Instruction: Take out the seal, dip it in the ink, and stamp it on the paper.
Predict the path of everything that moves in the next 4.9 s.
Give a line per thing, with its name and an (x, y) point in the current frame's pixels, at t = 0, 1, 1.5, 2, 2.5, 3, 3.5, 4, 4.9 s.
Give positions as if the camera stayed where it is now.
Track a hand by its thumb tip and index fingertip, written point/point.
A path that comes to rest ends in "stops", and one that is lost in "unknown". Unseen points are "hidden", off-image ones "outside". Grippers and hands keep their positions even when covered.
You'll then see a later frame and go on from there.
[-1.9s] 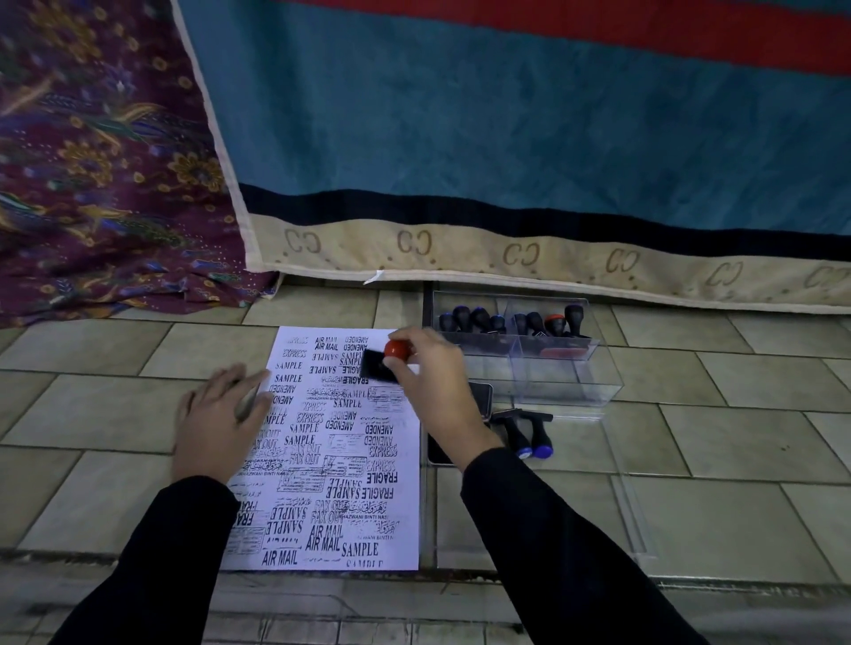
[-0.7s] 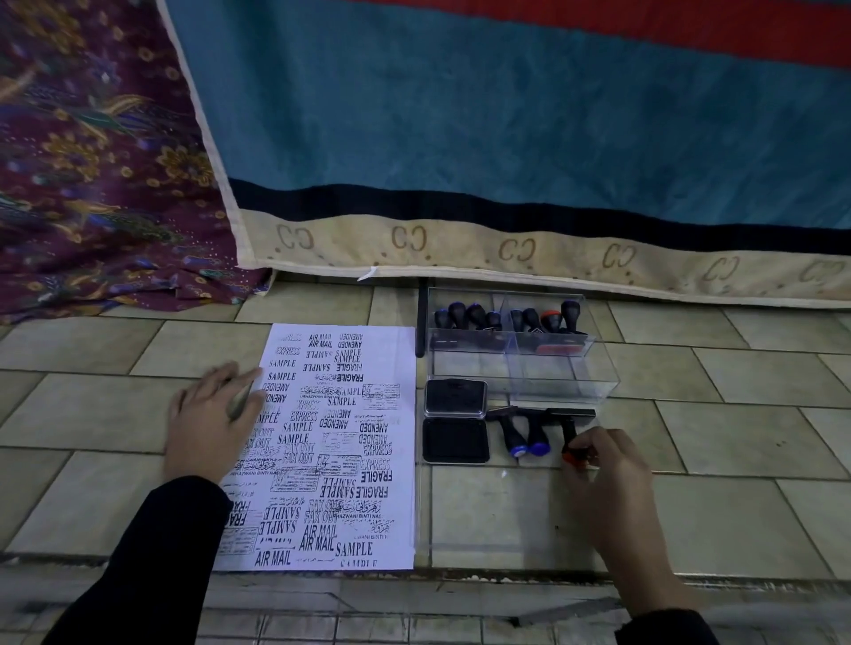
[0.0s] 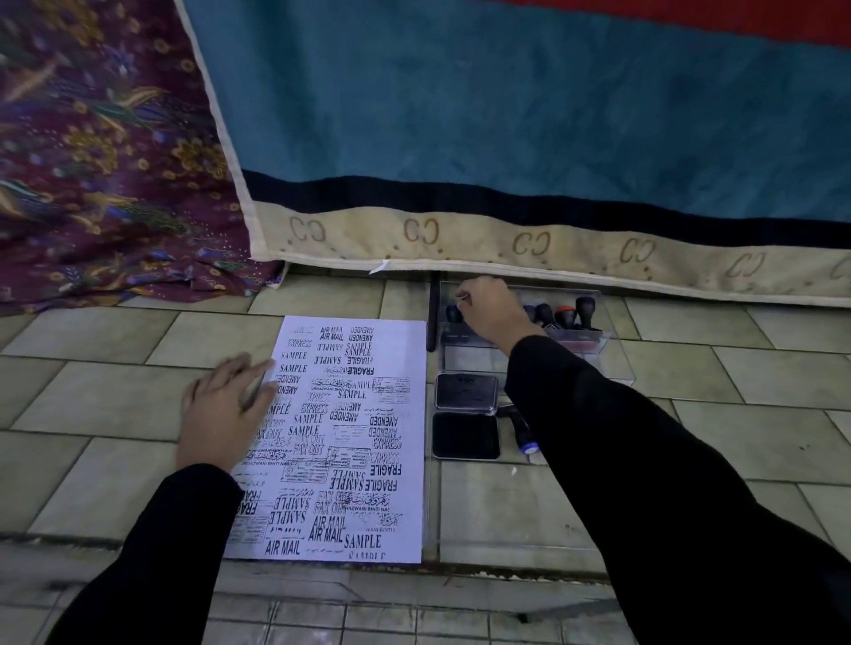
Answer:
black stamp with blue cap: (465, 301) (477, 295) (479, 348) (469, 420) (452, 400) (388, 355) (386, 359) (388, 357) (464, 413)
right hand: (465, 299)/(459, 302) (466, 294)/(473, 290) (477, 348)/(483, 329) (459, 420)/(465, 404) (451, 401)/(458, 384) (389, 351)/(386, 337) (385, 355)/(382, 344) (394, 351)/(388, 338) (456, 411)/(457, 397)

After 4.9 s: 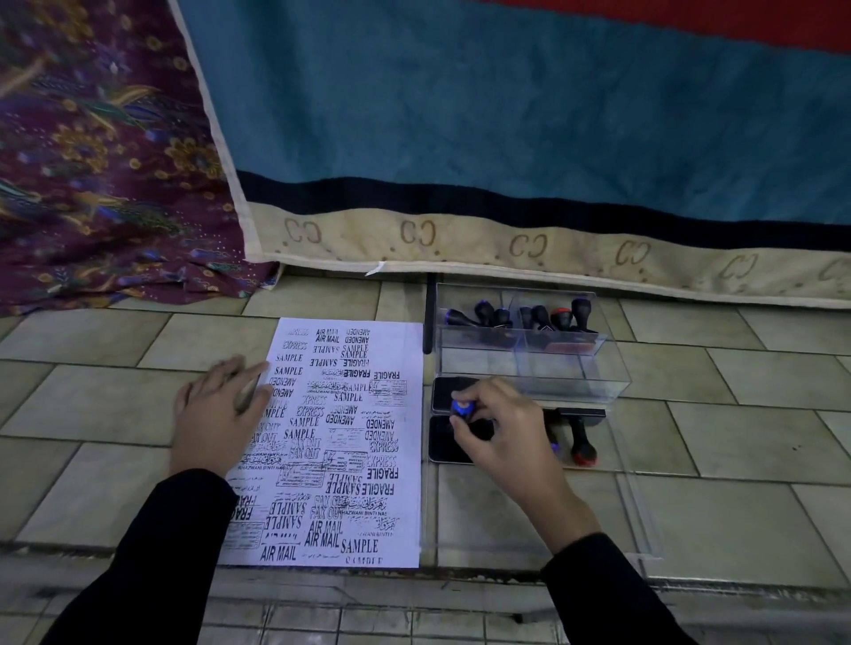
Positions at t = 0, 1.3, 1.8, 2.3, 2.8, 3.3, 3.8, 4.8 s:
black stamp with blue cap: (461, 416) (386, 349) (380, 355) (380, 351) (561, 345) (620, 440) (603, 444) hidden
right hand: (453, 414)/(454, 400) (384, 347)/(385, 337) (383, 350)/(381, 344) (387, 343)/(379, 336) (569, 355)/(570, 336) (629, 472)/(626, 458) (610, 478)/(608, 460) (456, 315)/(454, 310)

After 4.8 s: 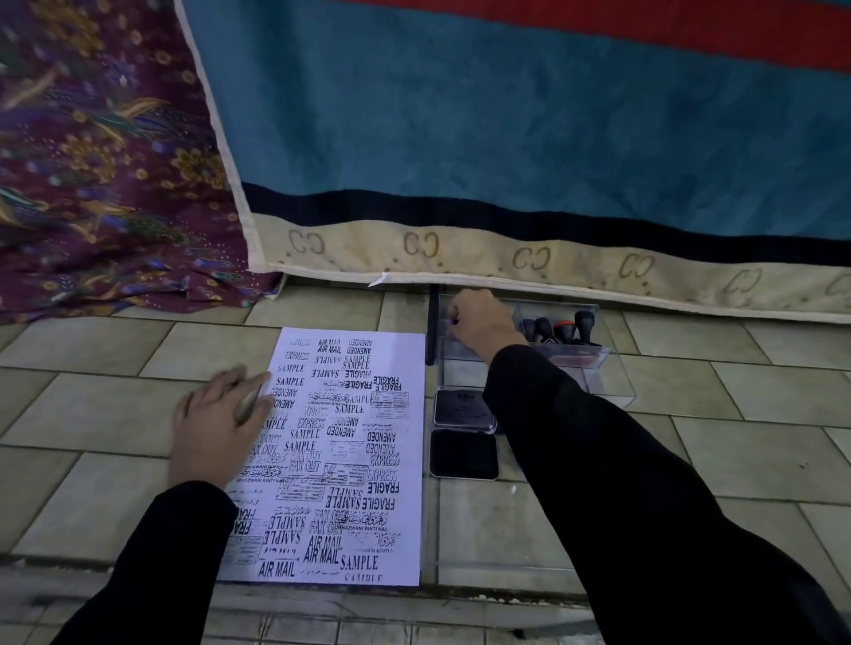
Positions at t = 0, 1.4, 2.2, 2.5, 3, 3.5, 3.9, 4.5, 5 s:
black stamp with purple cap: (455, 319) (475, 416) (473, 435) (469, 435) (470, 433) (390, 353) (380, 357) (388, 351) (472, 353)
right hand: (459, 326)/(457, 321) (473, 420)/(464, 396) (460, 437)/(464, 420) (459, 444)/(465, 431) (460, 438)/(464, 427) (392, 349)/(388, 339) (383, 352)/(372, 336) (391, 346)/(385, 333) (475, 345)/(479, 327)

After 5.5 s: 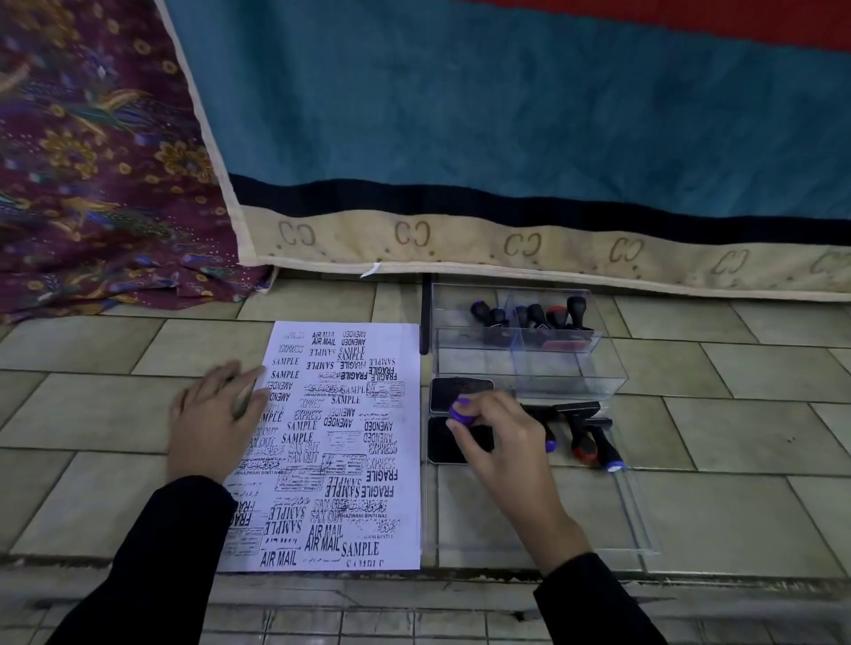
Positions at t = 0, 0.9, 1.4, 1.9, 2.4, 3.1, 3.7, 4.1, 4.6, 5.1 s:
black stamp with purple cap: (464, 418) (437, 364) (378, 338) (372, 345) (373, 343) (533, 389) (534, 437) (533, 418) (537, 439) (534, 442)
right hand: (452, 418)/(456, 411) (438, 365)/(448, 355) (375, 334)/(378, 328) (374, 340)/(375, 338) (377, 340)/(376, 333) (539, 409)/(540, 384) (535, 471)/(532, 446) (524, 428)/(517, 410) (531, 458)/(524, 438) (486, 303)/(483, 290)

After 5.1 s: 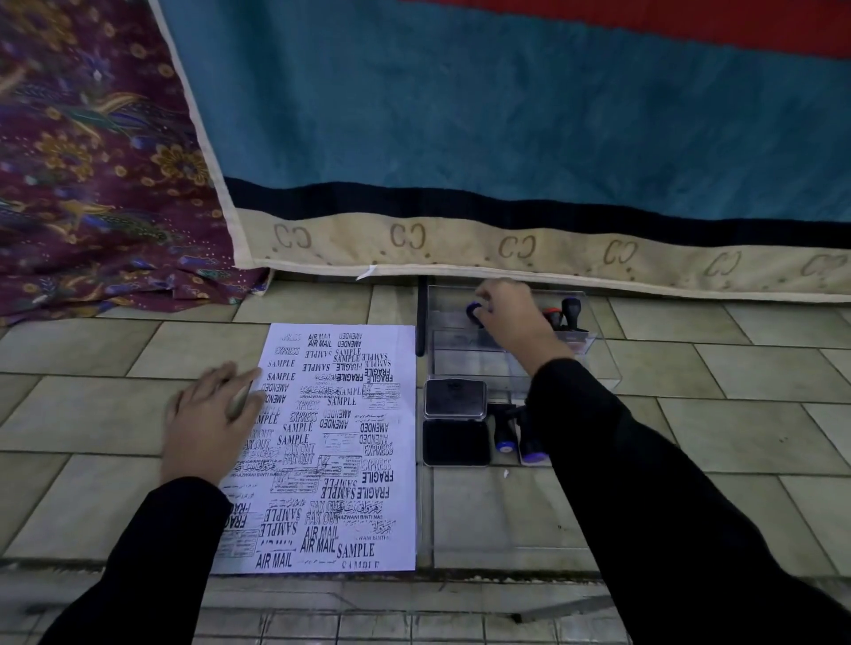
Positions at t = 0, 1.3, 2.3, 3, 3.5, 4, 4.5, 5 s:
black stamp with purple cap: (476, 314) (473, 335) (457, 421) (429, 361) (378, 333) (370, 338) (369, 337) (445, 328)
right hand: (481, 305)/(478, 292) (473, 328)/(475, 305) (440, 426)/(451, 405) (424, 357)/(433, 334) (378, 327)/(374, 318) (380, 331)/(372, 327) (377, 329)/(370, 326) (448, 329)/(452, 313)

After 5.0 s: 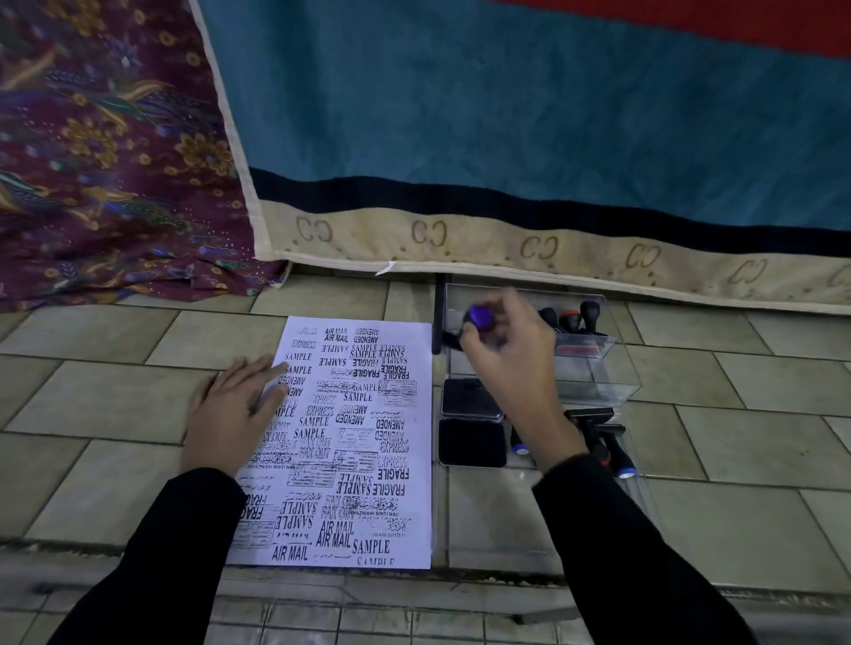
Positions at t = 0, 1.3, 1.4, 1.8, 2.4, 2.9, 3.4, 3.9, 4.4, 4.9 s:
black stamp with purple cap: (468, 327) (473, 424) (472, 423) (423, 324) (390, 328) (389, 329) (391, 332) (507, 300) (546, 469) (529, 501)
right hand: (470, 328)/(475, 313) (469, 423)/(476, 420) (465, 420)/(473, 417) (424, 321)/(430, 309) (397, 324)/(391, 321) (403, 323)/(393, 321) (404, 331)/(394, 324) (502, 307)/(510, 283) (542, 497)/(539, 476) (525, 546)/(520, 522)

